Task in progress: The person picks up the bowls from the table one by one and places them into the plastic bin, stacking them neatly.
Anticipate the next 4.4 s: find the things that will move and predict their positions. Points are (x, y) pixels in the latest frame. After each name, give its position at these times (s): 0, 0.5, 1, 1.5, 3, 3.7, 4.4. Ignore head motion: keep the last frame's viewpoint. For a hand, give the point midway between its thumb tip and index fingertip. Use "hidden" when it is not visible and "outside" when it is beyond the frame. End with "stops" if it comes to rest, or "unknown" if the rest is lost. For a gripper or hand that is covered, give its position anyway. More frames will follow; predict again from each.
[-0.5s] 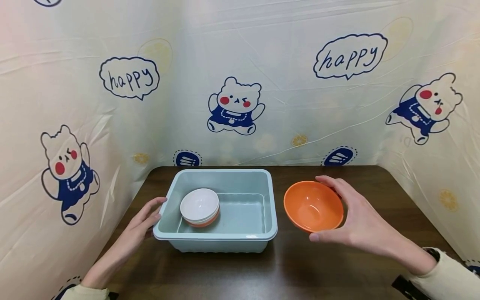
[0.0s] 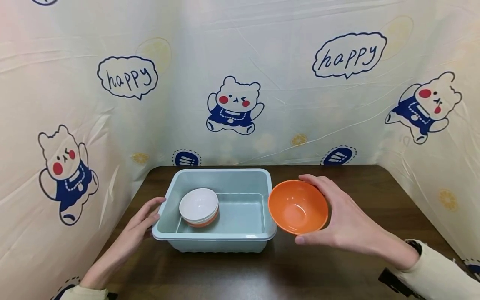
orange plastic bowl: (299, 207) (278, 206) (262, 202) (249, 198) (195, 186) (188, 183) (190, 187)
right hand: (289, 207) (269, 207) (254, 203) (241, 198) (188, 185) (182, 182) (185, 186)

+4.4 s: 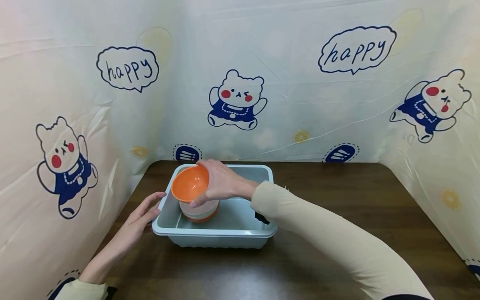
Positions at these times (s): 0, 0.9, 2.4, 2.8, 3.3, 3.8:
orange plastic bowl: (191, 183) (195, 189) (195, 195) stops
right hand: (186, 182) (190, 187) (190, 193) stops

